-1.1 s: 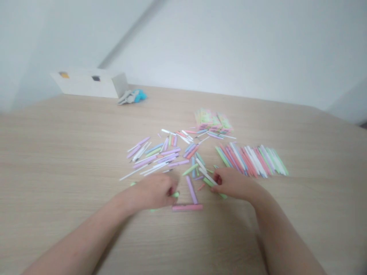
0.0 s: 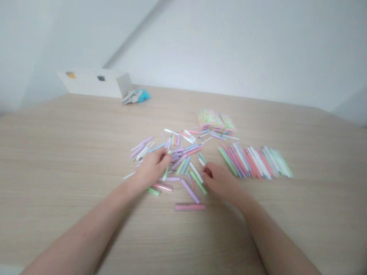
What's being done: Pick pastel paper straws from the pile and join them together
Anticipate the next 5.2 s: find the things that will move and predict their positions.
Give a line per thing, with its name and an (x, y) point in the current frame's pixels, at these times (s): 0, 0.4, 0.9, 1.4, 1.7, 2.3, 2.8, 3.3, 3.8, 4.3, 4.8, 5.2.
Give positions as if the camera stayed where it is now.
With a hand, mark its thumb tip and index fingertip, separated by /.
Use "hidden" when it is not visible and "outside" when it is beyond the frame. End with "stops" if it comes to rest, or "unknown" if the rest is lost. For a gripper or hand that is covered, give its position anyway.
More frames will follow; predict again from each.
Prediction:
green pen barrel: (167, 167) (171, 162) (176, 182) (178, 184) (177, 178) (178, 176) (177, 173) (177, 173) (178, 175) (179, 179) (188, 177) (189, 177)
left hand: (170, 155)/(168, 162) (174, 162)/(176, 161) (179, 189)/(180, 186) (179, 186)/(180, 184) (181, 179)/(180, 177) (190, 179)/(191, 184) (190, 175)/(190, 179) (189, 175)/(189, 178) (190, 179)/(190, 178) (185, 170)/(188, 186) (191, 178)/(194, 184) (192, 180)/(195, 185)
right hand: (204, 172)/(204, 176) (205, 170)/(203, 173) (206, 169)/(203, 169) (223, 161)/(219, 160) (219, 167)/(216, 166) (213, 170)/(214, 172) (198, 178)/(199, 179) (196, 180)/(195, 181) (192, 180)/(191, 184) (203, 171)/(203, 171) (197, 177)/(197, 178) (198, 177)/(196, 177)

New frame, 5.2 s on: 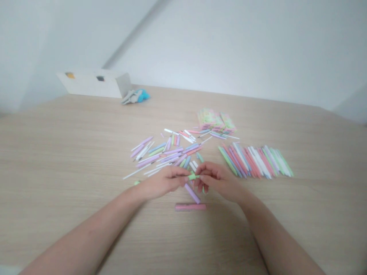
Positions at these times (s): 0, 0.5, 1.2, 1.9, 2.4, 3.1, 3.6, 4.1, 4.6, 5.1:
right hand: (198, 177)/(197, 177) (196, 178)/(196, 179) (195, 177)/(196, 178) (195, 171)/(196, 172) (197, 138)/(193, 138) (195, 141)/(195, 143) (196, 147)/(196, 150) (201, 167)/(203, 167) (208, 165)/(207, 166) (200, 170)/(199, 172)

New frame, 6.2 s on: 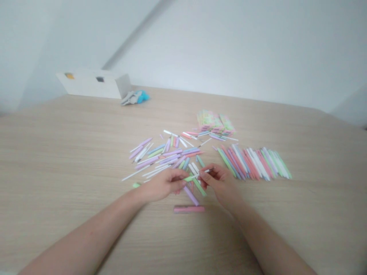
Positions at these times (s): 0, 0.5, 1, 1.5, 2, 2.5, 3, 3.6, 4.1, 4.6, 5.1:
green pen barrel: (188, 180) (186, 178) (185, 175) (180, 163) (174, 155) hidden hidden hidden hidden hidden hidden
green tapered pen tube: hidden hidden hidden hidden hidden hidden hidden (215, 154) (220, 155) (211, 160) (224, 167)
white pen refill: (202, 173) (201, 173) (198, 166) (190, 153) (182, 144) (180, 144) (182, 147) (191, 161) (195, 166) stops
left hand: (189, 184)/(191, 187) (189, 183)/(191, 185) (188, 177)/(192, 176) (182, 166)/(187, 165) (174, 157)/(180, 153) (174, 155)/(179, 152) (177, 156)/(183, 153) (183, 168)/(188, 166) (184, 172)/(188, 171) stops
right hand: (199, 172)/(201, 174) (200, 172)/(201, 174) (209, 163)/(204, 166) (208, 169)/(203, 167) (196, 173)/(188, 172) (181, 172)/(174, 170) (182, 168)/(178, 168) (219, 155)/(219, 149) (224, 156)/(223, 150) (214, 159)/(211, 157) (223, 153)/(222, 159)

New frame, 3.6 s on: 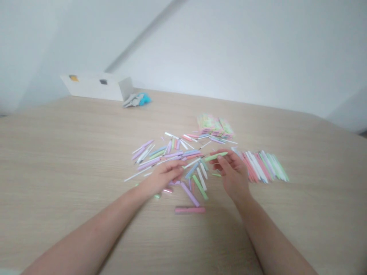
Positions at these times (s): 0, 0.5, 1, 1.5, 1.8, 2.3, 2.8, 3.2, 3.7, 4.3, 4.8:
green tapered pen tube: (216, 157) (220, 157) (212, 162) (224, 169) (218, 166) (216, 168) (232, 160) (244, 154) (221, 166) (203, 168) (175, 174)
white pen refill: (192, 163) (196, 167) (194, 169) (195, 168) (195, 170) (195, 172) (190, 159) (182, 149) (173, 141) (161, 132) (153, 133)
left hand: (185, 169)/(189, 168) (185, 173)/(189, 172) (187, 174)/(191, 173) (185, 173)/(189, 174) (186, 175)/(190, 177) (188, 177)/(192, 178) (183, 166)/(184, 168) (176, 158)/(179, 158) (170, 152)/(172, 153) (159, 144)/(163, 143) (148, 146)/(153, 145)
right hand: (219, 157)/(219, 152) (224, 158)/(224, 153) (214, 161)/(212, 159) (223, 156)/(222, 161) (209, 165)/(208, 168) (206, 166)/(208, 173) (229, 153)/(225, 155) (236, 151)/(230, 153) (217, 167)/(215, 164) (198, 169)/(193, 167) (175, 173)/(165, 167)

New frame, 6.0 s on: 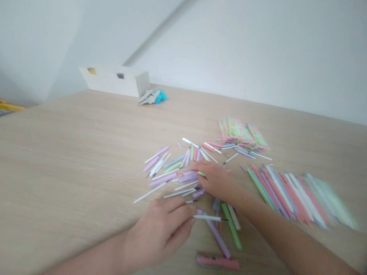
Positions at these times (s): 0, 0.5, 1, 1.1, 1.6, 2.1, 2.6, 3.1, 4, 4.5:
green pen barrel: hidden hidden hidden hidden (186, 202) (190, 204) (193, 207) (197, 209) (195, 206) (197, 210)
green tapered pen tube: (202, 174) (235, 151) (230, 154) (229, 155) (238, 160) (255, 210) (253, 229) (249, 229) (245, 217) (253, 223)
white pen refill: (209, 218) (207, 212) (206, 212) (206, 211) (212, 194) (219, 189) (222, 202) (220, 199) (215, 196) (220, 202)
left hand: (190, 222)/(198, 219) (189, 218)/(200, 215) (189, 217)/(197, 214) (189, 216)/(197, 214) (196, 204)/(201, 201) (210, 199)/(212, 196) (216, 214)/(215, 214) (212, 210)/(214, 209) (212, 208)/(211, 209) (213, 214)/(216, 211)
right hand: (199, 174)/(190, 171) (230, 153)/(228, 151) (227, 158)/(226, 160) (226, 160)/(225, 162) (232, 161)/(231, 165) (232, 204)/(227, 198) (223, 219)/(218, 214) (223, 219)/(218, 215) (222, 209)/(216, 203) (229, 212)/(225, 209)

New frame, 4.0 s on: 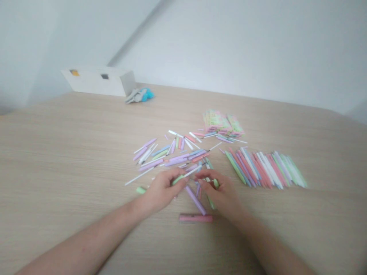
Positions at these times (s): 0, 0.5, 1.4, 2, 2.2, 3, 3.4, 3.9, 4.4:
green tapered pen tube: (216, 183) (220, 186) (238, 183) (231, 183) (228, 184) (237, 177) (231, 171) (222, 173) (205, 179)
white pen refill: (193, 171) (196, 175) (198, 178) (197, 181) (197, 182) (198, 178) (198, 178) (198, 178) (189, 183)
left hand: (189, 179)/(191, 182) (190, 182)/(194, 182) (187, 183)/(190, 187) (187, 186)/(190, 189) (188, 186)/(190, 189) (187, 184)/(189, 187) (187, 184)/(189, 187) (187, 185)/(189, 187) (187, 188)/(195, 182)
right hand: (199, 180)/(195, 177) (203, 180)/(201, 179) (216, 176)/(212, 175) (206, 180)/(207, 181) (205, 182)/(205, 182) (236, 166)/(233, 174) (245, 159)/(233, 166) (235, 164)/(223, 169) (210, 176)/(205, 176)

